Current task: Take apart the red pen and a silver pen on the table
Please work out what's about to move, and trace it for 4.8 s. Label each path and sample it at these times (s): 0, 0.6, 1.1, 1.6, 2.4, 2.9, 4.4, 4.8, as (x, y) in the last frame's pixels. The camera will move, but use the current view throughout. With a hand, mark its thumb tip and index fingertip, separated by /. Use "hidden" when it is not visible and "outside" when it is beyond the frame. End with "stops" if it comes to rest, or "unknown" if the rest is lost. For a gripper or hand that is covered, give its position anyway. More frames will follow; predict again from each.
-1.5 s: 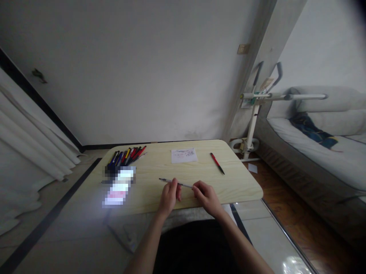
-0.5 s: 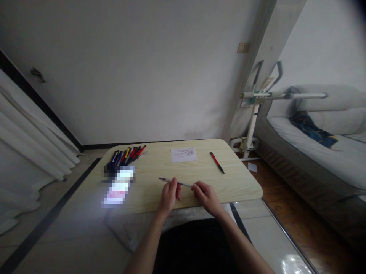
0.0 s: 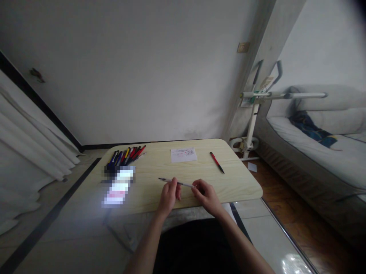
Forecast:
clear pen barrel: (190, 186) (189, 186) (189, 186) (189, 185) (191, 181) (186, 174) (191, 178) (192, 178)
left hand: (176, 178)/(181, 190) (176, 178)/(180, 190) (176, 178)/(181, 189) (175, 179)/(180, 189) (176, 176)/(184, 185) (178, 175)/(184, 180) (180, 178)/(185, 177) (180, 178)/(186, 176)
right hand: (193, 188)/(193, 189) (194, 187)/(193, 192) (193, 189)/(193, 189) (194, 189)/(194, 188) (194, 183)/(194, 181) (189, 175)/(189, 172) (195, 179)/(196, 179) (197, 178)/(197, 178)

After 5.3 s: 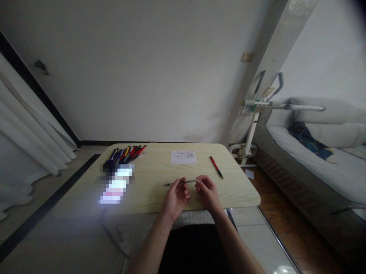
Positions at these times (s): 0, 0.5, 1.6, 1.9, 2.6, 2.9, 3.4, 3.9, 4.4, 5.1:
silver pen: (176, 183) (175, 183) (174, 183) (172, 183) (172, 184) (174, 184) (169, 179) (166, 179) (168, 180) (170, 181)
clear pen barrel: (192, 181) (193, 181) (196, 181) (197, 179) (203, 178) (210, 174) (208, 172) (208, 172) (212, 172) (212, 172)
left hand: (180, 181)/(185, 179) (179, 180)/(184, 180) (177, 180)/(182, 181) (178, 180)/(182, 180) (177, 180)/(182, 180) (178, 180)/(185, 179) (174, 174)/(178, 182) (170, 174)/(174, 186) (173, 176)/(177, 188) (176, 177)/(181, 189)
right hand: (198, 182)/(198, 181) (200, 181)/(200, 180) (203, 180)/(203, 179) (204, 179)/(204, 178) (212, 177)/(212, 176) (213, 173)/(215, 173) (212, 175)/(211, 174) (210, 176)/(212, 175) (198, 181)/(198, 181) (194, 184)/(195, 184)

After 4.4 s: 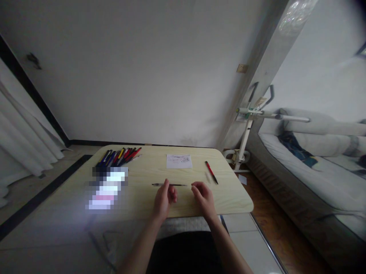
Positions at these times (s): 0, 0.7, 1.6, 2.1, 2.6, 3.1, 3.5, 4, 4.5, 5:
red pen: (211, 172) (211, 172) (211, 172) (212, 172) (209, 170) (218, 161) stops
right hand: (194, 186)/(193, 186) (189, 190)/(190, 189) (218, 174)/(219, 175) (217, 176)/(217, 178) (215, 175)/(217, 177) (220, 166)/(223, 167) (221, 165)/(224, 165) (210, 176)/(214, 179) (189, 185)/(192, 187) (189, 177)/(191, 178)

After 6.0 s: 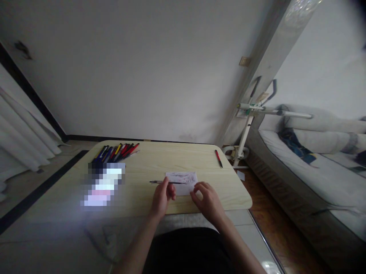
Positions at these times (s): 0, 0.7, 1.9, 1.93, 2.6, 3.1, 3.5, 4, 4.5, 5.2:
right hand: (193, 193)/(194, 193) (194, 183)/(197, 186) (189, 187)/(189, 185) (188, 187)/(189, 185) (188, 187)/(188, 187) (190, 186)/(191, 186) (198, 185)/(198, 185) (199, 177)/(199, 177) (192, 175)/(190, 176) (191, 175)/(189, 176)

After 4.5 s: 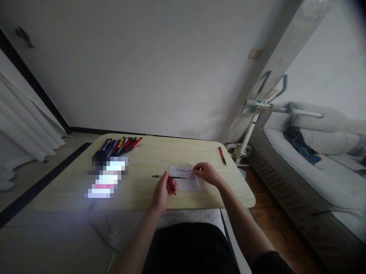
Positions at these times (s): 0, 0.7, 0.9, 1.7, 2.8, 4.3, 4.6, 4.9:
right hand: (196, 171)/(194, 172) (195, 172)/(192, 172) (195, 171)/(192, 172) (196, 171)/(191, 173) (206, 173)/(201, 171) (205, 208)/(204, 204) (210, 229)/(209, 215) (211, 229)/(221, 210)

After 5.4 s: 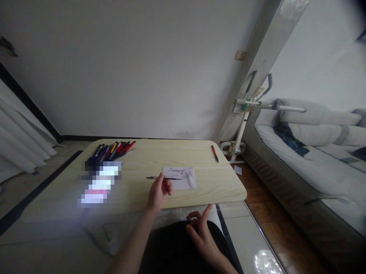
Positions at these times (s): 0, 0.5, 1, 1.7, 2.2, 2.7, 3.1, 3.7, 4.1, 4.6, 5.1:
thin black ink refill: (172, 179) (172, 178) (172, 179) (172, 179) (172, 179) (172, 179) (172, 180) (180, 177) (190, 175) (198, 170) (189, 172)
right hand: (191, 225)/(211, 205) (191, 227)/(209, 207) (200, 221)/(192, 210) (195, 203)/(195, 206) (181, 184)/(181, 181) (179, 182)/(181, 181) (179, 182)/(180, 182) (189, 176)/(190, 178) (198, 174)/(199, 176) (205, 168)/(206, 169) (190, 169)/(190, 170)

